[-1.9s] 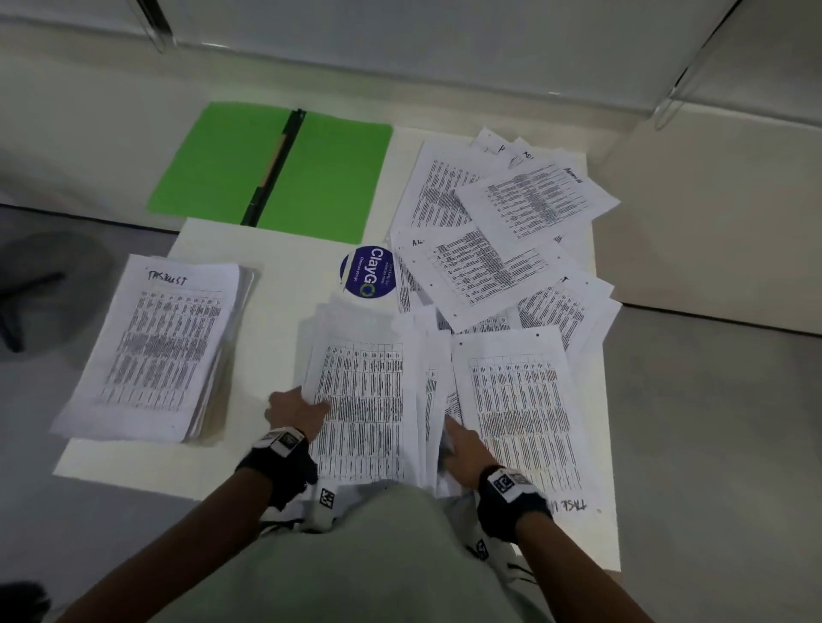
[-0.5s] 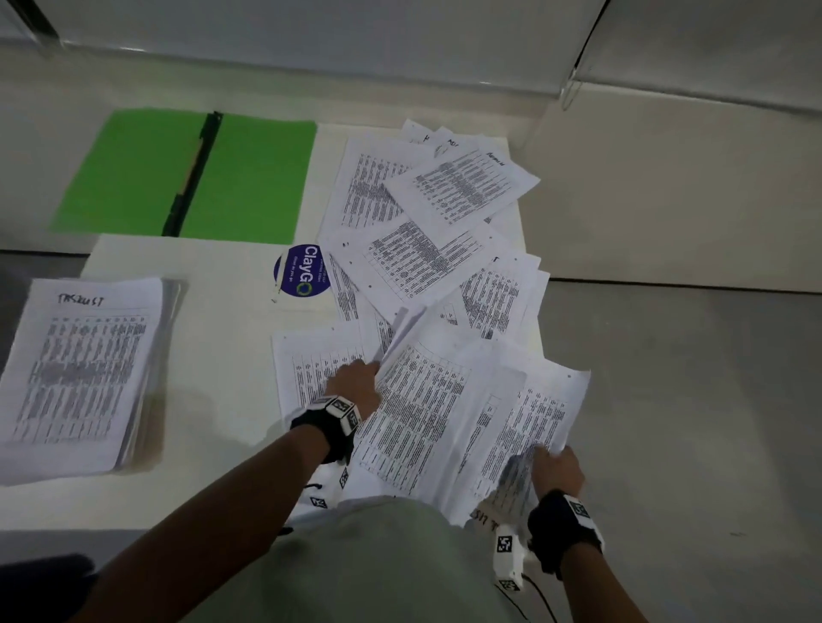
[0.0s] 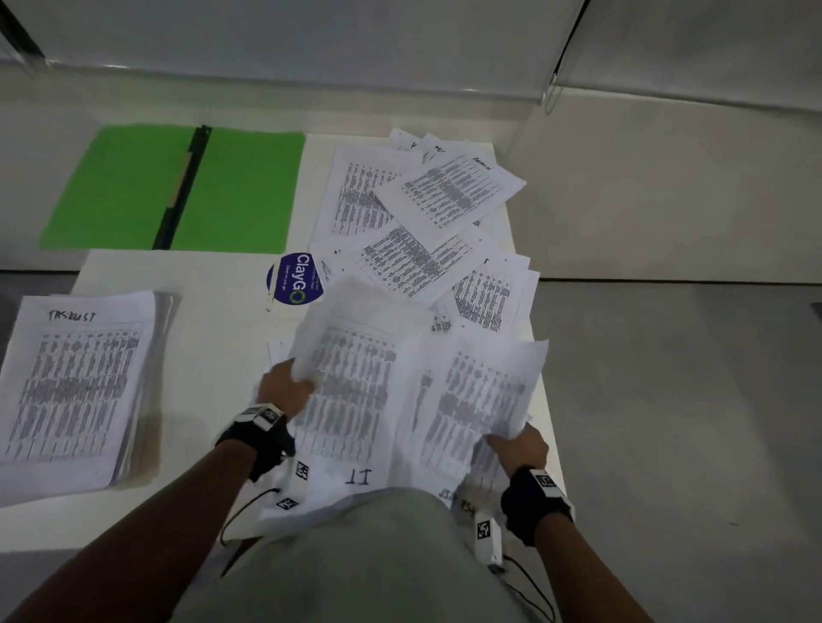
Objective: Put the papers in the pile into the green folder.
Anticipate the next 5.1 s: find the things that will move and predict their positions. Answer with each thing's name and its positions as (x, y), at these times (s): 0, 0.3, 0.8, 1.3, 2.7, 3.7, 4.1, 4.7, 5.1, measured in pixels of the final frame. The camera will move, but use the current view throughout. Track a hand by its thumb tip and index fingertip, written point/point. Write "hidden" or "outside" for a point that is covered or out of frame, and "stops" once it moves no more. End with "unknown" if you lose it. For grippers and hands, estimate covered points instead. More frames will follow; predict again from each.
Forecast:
loose stack of printed papers: (357, 385) (311, 380) (322, 379) (315, 390) (269, 391) (195, 396) (229, 376) (271, 354) (277, 354)
printed sheets marked TASK LIST: (473, 409) (478, 376) (466, 312) (390, 300) (265, 394) (182, 403) (218, 374) hidden hidden
left hand: (317, 382)/(307, 374) (257, 375)/(254, 363) (281, 382)/(269, 373) (282, 384)/(275, 378) (217, 406)/(208, 404) (146, 414)/(145, 412) (176, 381)/(169, 372) (220, 330)/(209, 350) (244, 348)/(212, 353)
right hand: (486, 437)/(506, 433) (489, 400)/(513, 372) (468, 331)/(505, 321) (409, 301)/(417, 287) (435, 359)/(457, 342) (355, 427)/(370, 392) (322, 376)/(352, 328) (340, 337)/(377, 310) (404, 297)/(424, 289)

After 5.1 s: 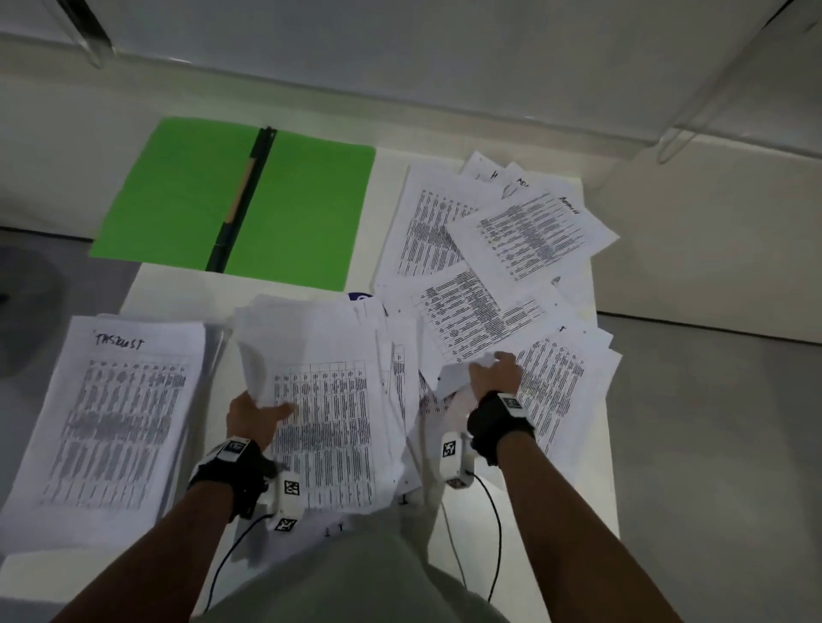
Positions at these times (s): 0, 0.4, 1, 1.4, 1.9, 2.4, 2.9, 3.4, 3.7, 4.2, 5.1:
loose stack of printed papers: (327, 411) (326, 405) (338, 394) (337, 405) (331, 420) (318, 425) (329, 427) (333, 399) (332, 354) (337, 369) (335, 369)
printed sheets marked ADMIN in black capitals: (478, 312) (479, 308) (501, 382) (504, 398) (595, 331) (479, 304) (328, 429) (334, 404) (328, 361) (332, 370) (333, 376)
printed sheets marked Admin: hidden hidden (447, 347) (447, 347) (447, 347) (447, 347) (447, 347) (450, 352) (448, 339) (481, 247) (424, 211)
left hand: (295, 406)/(260, 401) (295, 393)/(272, 389) (312, 381)/(286, 374) (308, 394)/(282, 396) (300, 406)/(278, 398) (290, 412)/(268, 404) (275, 372)/(268, 392) (291, 384)/(281, 378) (291, 340)/(276, 336) (293, 353)/(273, 349) (294, 354)/(279, 349)
right hand: (472, 366)/(493, 356) (479, 346)/(508, 355) (529, 417)/(585, 422) (551, 435)/(563, 435) (629, 417)/(658, 407) (527, 363)/(553, 348) (388, 435)/(409, 405) (484, 367)/(506, 341) (467, 361)/(495, 337) (521, 269)/(538, 285) (478, 260)/(478, 261)

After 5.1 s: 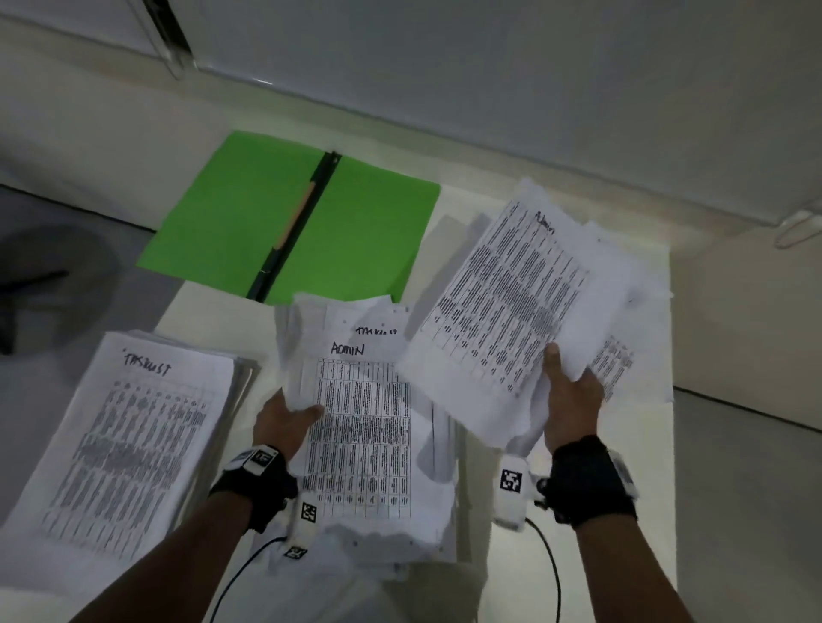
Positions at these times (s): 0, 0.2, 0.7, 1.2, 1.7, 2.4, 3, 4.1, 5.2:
loose stack of printed papers: (363, 430) (350, 431) (365, 436) (363, 437) (366, 438) (368, 438) (365, 439) (366, 442) (360, 487)
printed sheets marked ADMIN in black capitals: (360, 437) (327, 419) hidden hidden hidden hidden hidden hidden hidden
printed sheets marked Admin: (507, 308) (404, 417) (362, 443) (367, 433) (369, 428) (373, 425) (370, 432) (367, 448) hidden
printed sheets marked ADMIN in red: (614, 364) (614, 364) (578, 360) (560, 334) (514, 302) (554, 300) (573, 332) (605, 351) outside
left hand: (322, 408)/(306, 398) (325, 403)/(305, 395) (330, 405)/(306, 399) (329, 404)/(303, 398) (327, 402)/(309, 396) (328, 403)/(308, 396) (330, 404)/(304, 393) (328, 410)/(308, 404) (317, 505)/(295, 492)
right hand: (550, 347)/(549, 347) (462, 415)/(469, 415) (527, 402)/(539, 404) (572, 380)/(614, 381) (515, 353)/(550, 344) (560, 350)/(593, 374) (578, 384)/(601, 402) (596, 400)/(649, 401) (432, 505)/(439, 462)

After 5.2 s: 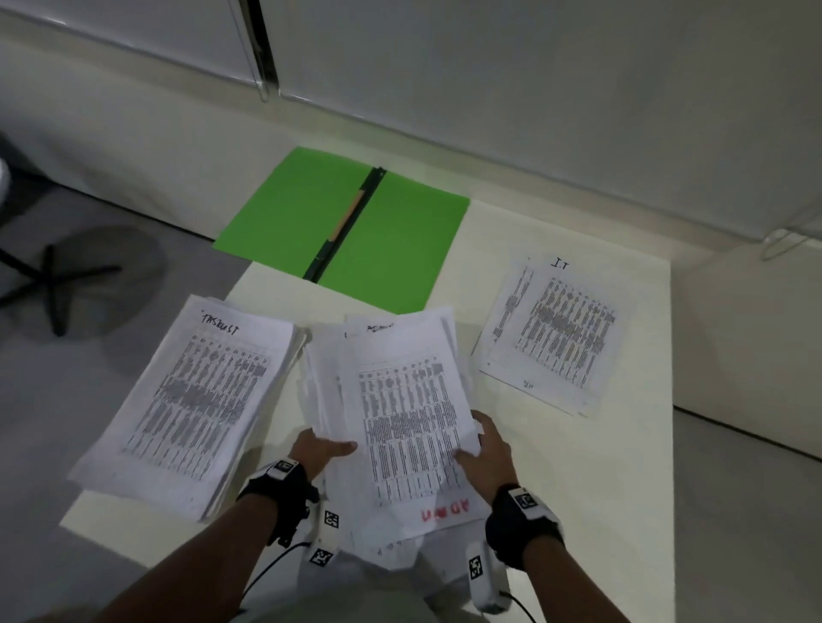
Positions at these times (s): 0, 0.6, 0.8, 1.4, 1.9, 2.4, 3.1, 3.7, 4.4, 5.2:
loose stack of printed papers: (396, 434) (391, 419) (392, 419) (387, 431) (377, 441) (374, 447) (378, 442) (379, 432) (401, 420) (465, 287)
printed sheets marked ADMIN in red: (408, 430) (402, 408) (401, 409) (396, 426) hidden hidden hidden hidden hidden hidden
printed sheets marked I.T: (563, 331) (565, 320) (563, 321) (562, 334) (394, 438) (376, 459) (378, 448) (378, 431) (403, 420) hidden
left hand: (359, 446)/(337, 441) (354, 424)/(337, 416) (353, 426)/(338, 416) (343, 456)/(339, 432) (318, 432)/(316, 431) (343, 437)/(314, 432) (347, 424)/(320, 426) (353, 407)/(329, 400) (366, 405)/(354, 395) (364, 340)/(351, 281)
right hand: (458, 450)/(465, 416) (557, 369)/(609, 375) (552, 373)/(612, 369) (549, 388)/(553, 382) (431, 498)/(463, 454) (418, 517)/(437, 498) (461, 389)/(457, 392) (451, 376)/(447, 382) (464, 385)/(479, 408) (485, 390)/(516, 340)

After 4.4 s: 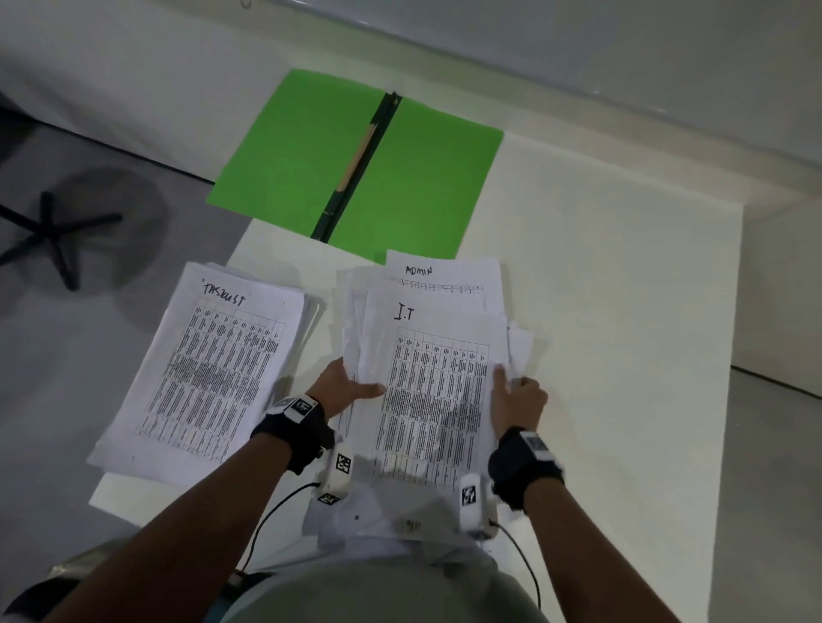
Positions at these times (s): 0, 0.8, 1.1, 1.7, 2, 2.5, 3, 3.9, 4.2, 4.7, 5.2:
loose stack of printed papers: (426, 401) (523, 286) (461, 377) (443, 392) (441, 378) (452, 377) (472, 343) (426, 436) (434, 434) (442, 420) (455, 389)
left hand: (388, 387)/(375, 373) (389, 350)/(370, 273) (390, 381)/(374, 334) (367, 394)/(367, 320) (368, 363)/(366, 300) (369, 372)/(369, 308) (404, 317)/(376, 256) (350, 371)/(346, 329) (353, 329)/(345, 327) (362, 328)/(346, 330) (381, 355)/(377, 334)
right hand: (496, 363)/(511, 384) (543, 414)/(585, 351) (501, 430)/(533, 395) (497, 445)/(518, 358) (499, 398)/(524, 359) (519, 417)/(540, 364) (543, 378)/(557, 394) (481, 473)/(498, 442) (479, 464)/(496, 453) (478, 443)/(504, 400) (522, 402)/(541, 417)

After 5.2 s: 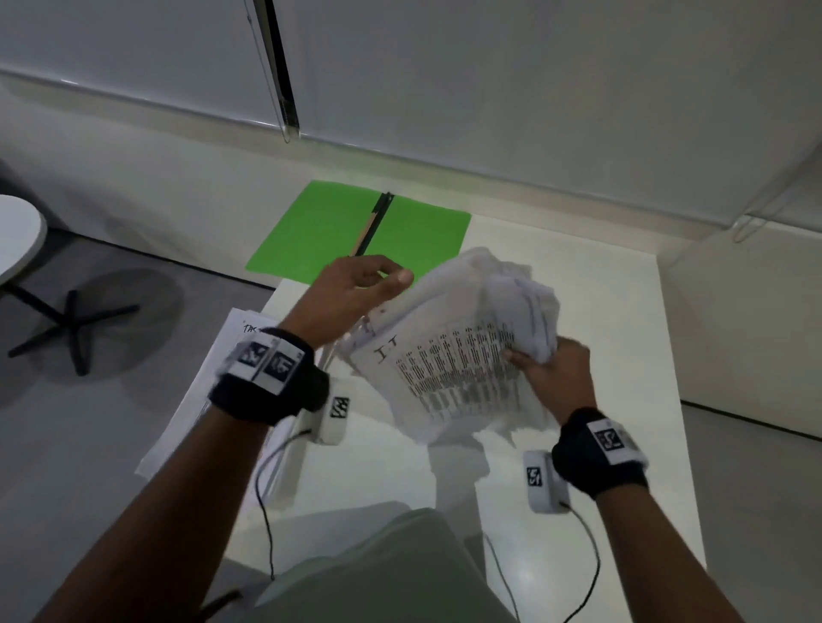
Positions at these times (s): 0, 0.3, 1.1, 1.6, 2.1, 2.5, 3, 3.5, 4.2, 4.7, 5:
loose stack of printed papers: (456, 347) (466, 351) (494, 321) (465, 370) (482, 353) (464, 382) (468, 371) (475, 351) (453, 400) stops
left hand: (414, 276)/(406, 283) (415, 324)/(413, 311) (396, 316)/(394, 293) (401, 378)/(388, 363) (395, 354)/(384, 326) (395, 390)/(384, 371) (405, 382)/(388, 377) (394, 365)/(380, 345) (389, 402)/(382, 381) (391, 414)/(376, 385) (392, 406)/(378, 385)
right hand: (504, 350)/(518, 356) (494, 335)/(508, 329) (569, 366)/(584, 343) (528, 425)/(538, 405) (564, 402)/(577, 388) (546, 406)/(558, 388) (533, 468)/(555, 395) (561, 400)/(572, 389) (549, 397)/(544, 399) (537, 397)/(541, 407) (540, 406)/(545, 409)

